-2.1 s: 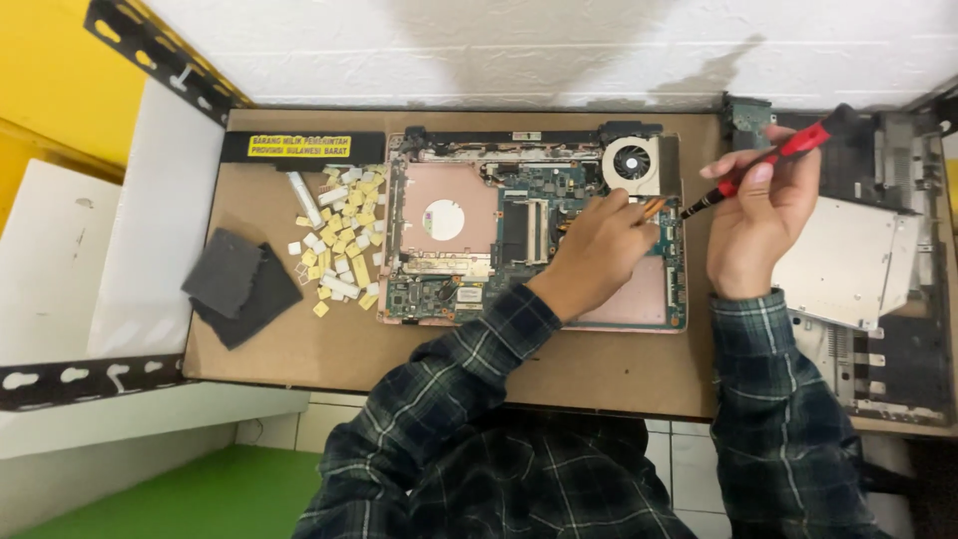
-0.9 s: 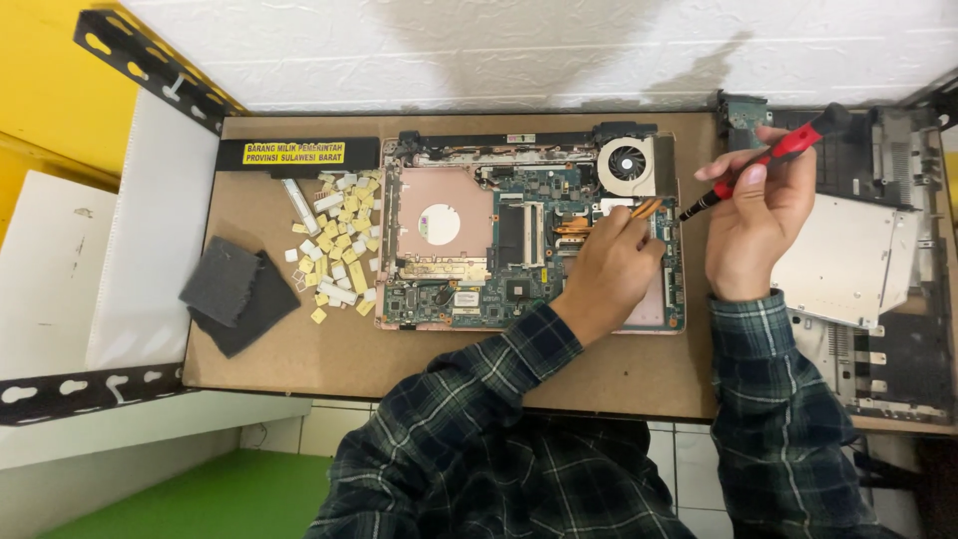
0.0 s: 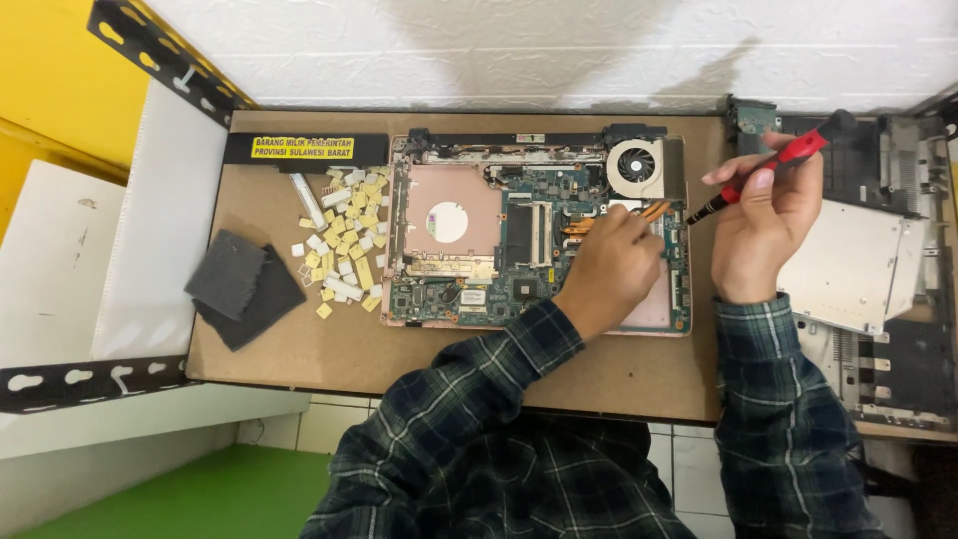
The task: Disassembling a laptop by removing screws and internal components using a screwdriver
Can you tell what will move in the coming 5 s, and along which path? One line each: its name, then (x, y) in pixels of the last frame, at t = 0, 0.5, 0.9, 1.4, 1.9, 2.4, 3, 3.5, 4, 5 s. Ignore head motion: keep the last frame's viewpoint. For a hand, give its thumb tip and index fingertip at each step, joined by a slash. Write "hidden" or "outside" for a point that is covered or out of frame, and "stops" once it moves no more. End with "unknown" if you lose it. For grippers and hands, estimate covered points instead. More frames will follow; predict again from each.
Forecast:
left hand: (661, 247)/(649, 256) (656, 241)/(642, 251) (648, 235)/(650, 269) (637, 243)/(642, 267) (647, 249)/(637, 255) (654, 251)/(642, 252) (648, 240)/(654, 238) (652, 244)/(660, 234) (652, 238)/(663, 236) (668, 231)/(687, 226)

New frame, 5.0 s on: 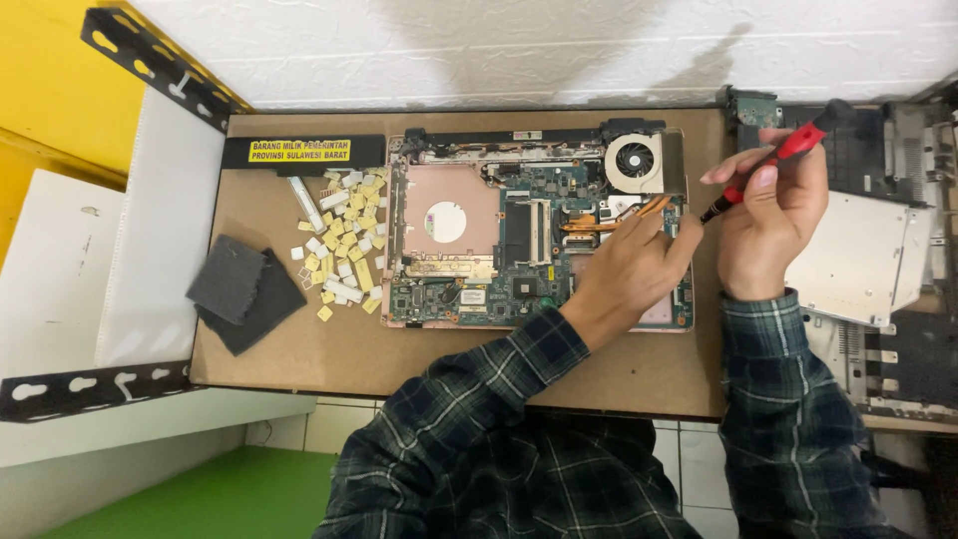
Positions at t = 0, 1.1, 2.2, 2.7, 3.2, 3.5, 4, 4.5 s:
red and black screwdriver: (769, 163) (774, 160) (774, 160) (758, 162) (731, 169) (726, 168) (718, 170) (717, 169)
left hand: (668, 226)/(687, 220) (652, 235)/(664, 192) (688, 232)/(700, 226) (642, 243)/(656, 187) (644, 245)/(650, 180) stops
right hand: (766, 162)/(767, 137) (769, 162)/(772, 136) (769, 160)/(773, 138) (755, 163)/(755, 137) (728, 166)/(726, 144) (719, 165)/(721, 143) stops

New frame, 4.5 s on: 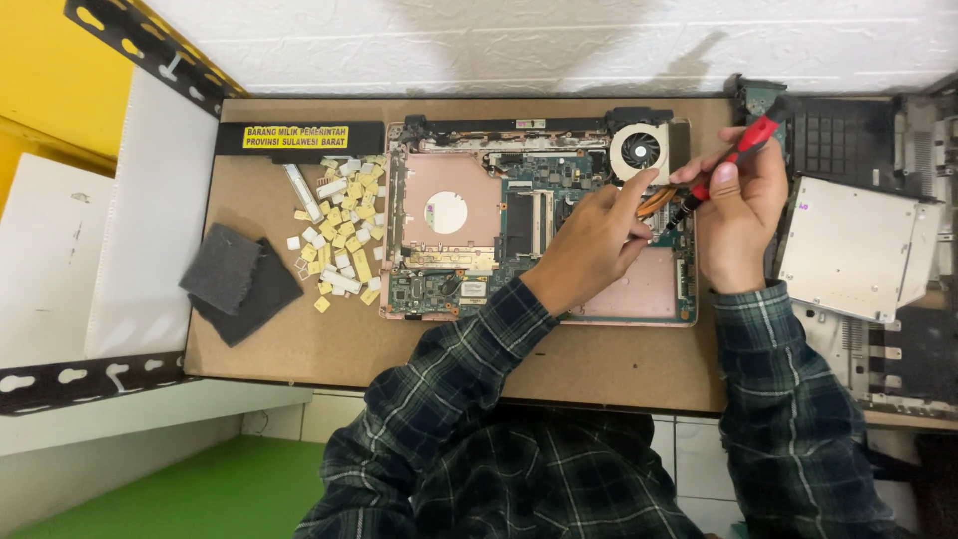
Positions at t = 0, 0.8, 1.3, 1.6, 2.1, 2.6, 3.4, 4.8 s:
red and black screwdriver: (728, 160) (721, 165) (702, 170) (704, 169) (710, 181) (703, 179) (716, 179) (705, 171)
left hand: (648, 240)/(655, 171) (648, 240)/(655, 173) (656, 234)/(675, 177) (770, 191)/(742, 129) (729, 189)/(752, 155) (736, 189)/(756, 159) (728, 195)/(732, 180) (740, 197)/(739, 148)
right hand: (724, 157)/(726, 135) (715, 161)/(712, 141) (692, 167)/(694, 157) (675, 179)/(680, 180) (678, 204)/(682, 206) (691, 202)/(678, 195) (685, 212)/(691, 177) (674, 195)/(678, 182)

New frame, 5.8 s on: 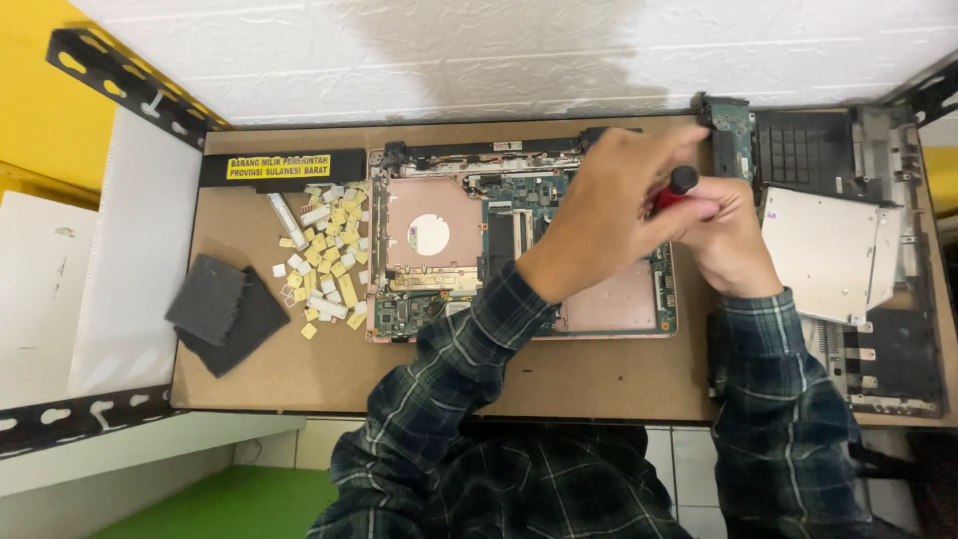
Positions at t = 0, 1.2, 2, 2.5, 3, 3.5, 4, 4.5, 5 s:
red and black screwdriver: (669, 196) (669, 198) (665, 202) (666, 198) (670, 196) (659, 199) (375, 134) (305, 165) (283, 168)
left hand: (711, 214)/(706, 139) (700, 223)/(695, 175) (686, 215)/(694, 186) (691, 221)/(703, 172) (691, 224)/(692, 184) (674, 201)/(699, 177) (339, 108)/(349, 105) (260, 151)/(276, 151) (258, 165)/(279, 165)
right hand: (646, 219)/(646, 208) (641, 234)/(645, 203) (643, 227)/(632, 205) (650, 224)/(642, 198) (653, 223)/(650, 197) (647, 237)/(663, 195) (638, 277)/(634, 258) (620, 283)/(627, 262) (629, 278)/(626, 259)

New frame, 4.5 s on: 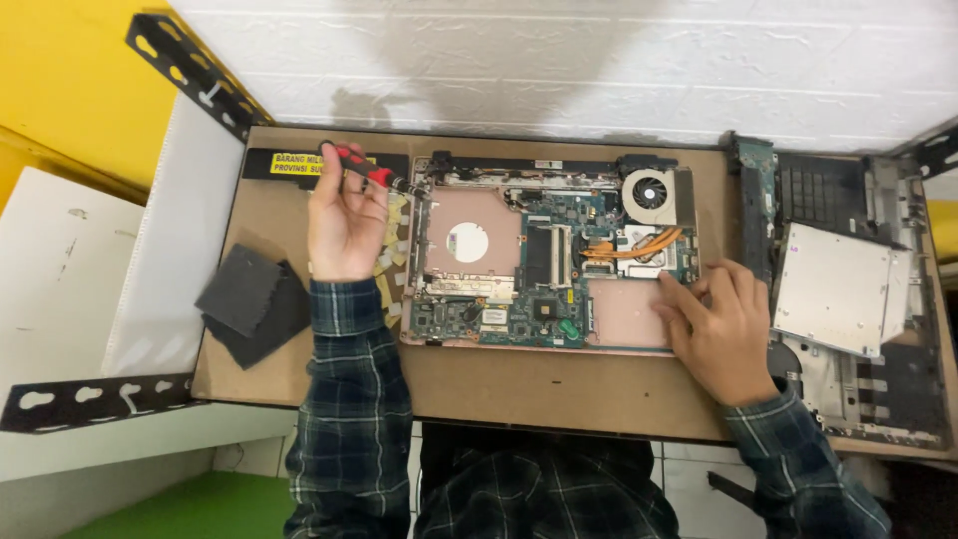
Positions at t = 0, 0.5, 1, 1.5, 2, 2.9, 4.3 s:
red and black screwdriver: (364, 168) (344, 169) (636, 316) (678, 324) (666, 329) (695, 339) (689, 336)
gray foam pad: (238, 289) (238, 289) (238, 289) (239, 284) (253, 300) (261, 259) (279, 266)
black foam pad: (265, 317) (265, 317) (265, 317) (275, 310) (276, 323) (236, 279) (248, 297)
left hand: (326, 150)/(337, 152) (324, 163)/(339, 165) (574, 331)/(568, 332) (280, 312)/(213, 293) (261, 332)/(225, 313) (241, 305)/(227, 268) (344, 328)/(343, 317)
right hand: (657, 302)/(664, 283) (665, 298)/(663, 280) (626, 311)/(600, 289) (683, 329)/(653, 294) (665, 325)/(644, 301) (677, 314)/(667, 301) (667, 313)/(661, 299)

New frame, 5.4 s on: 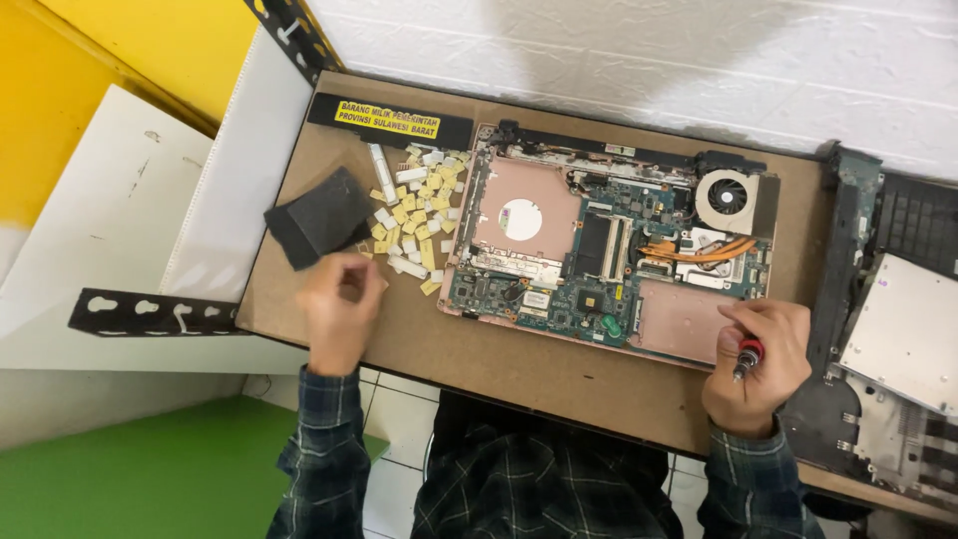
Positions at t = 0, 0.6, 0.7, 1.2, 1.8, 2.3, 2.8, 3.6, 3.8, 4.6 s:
red and black screwdriver: (750, 353) (751, 354) (750, 354) (711, 337) (537, 328) (503, 326) (535, 324) (251, 303) (224, 298) (204, 232)
silver optical drive: (915, 335) (915, 335) (915, 335) (915, 335) (915, 335) (937, 339) (794, 327) (277, 240) (274, 255) (262, 188)
left hand: (375, 270)/(374, 271) (404, 258)/(402, 255) (403, 258)/(401, 255) (418, 268)/(414, 257) (535, 321)/(553, 324) (500, 317)/(515, 313) (581, 350)/(575, 315) (258, 273)/(249, 287) (248, 274)/(244, 260) (225, 207)/(207, 205)
right hand: (733, 326)/(723, 312) (732, 326)/(725, 309) (732, 325)/(725, 306) (670, 328)/(714, 281) (880, 344)/(934, 309) (955, 336)/outside (859, 337)/(875, 308) (668, 360)/(663, 345) (661, 358)/(657, 347) (651, 355)/(647, 347)

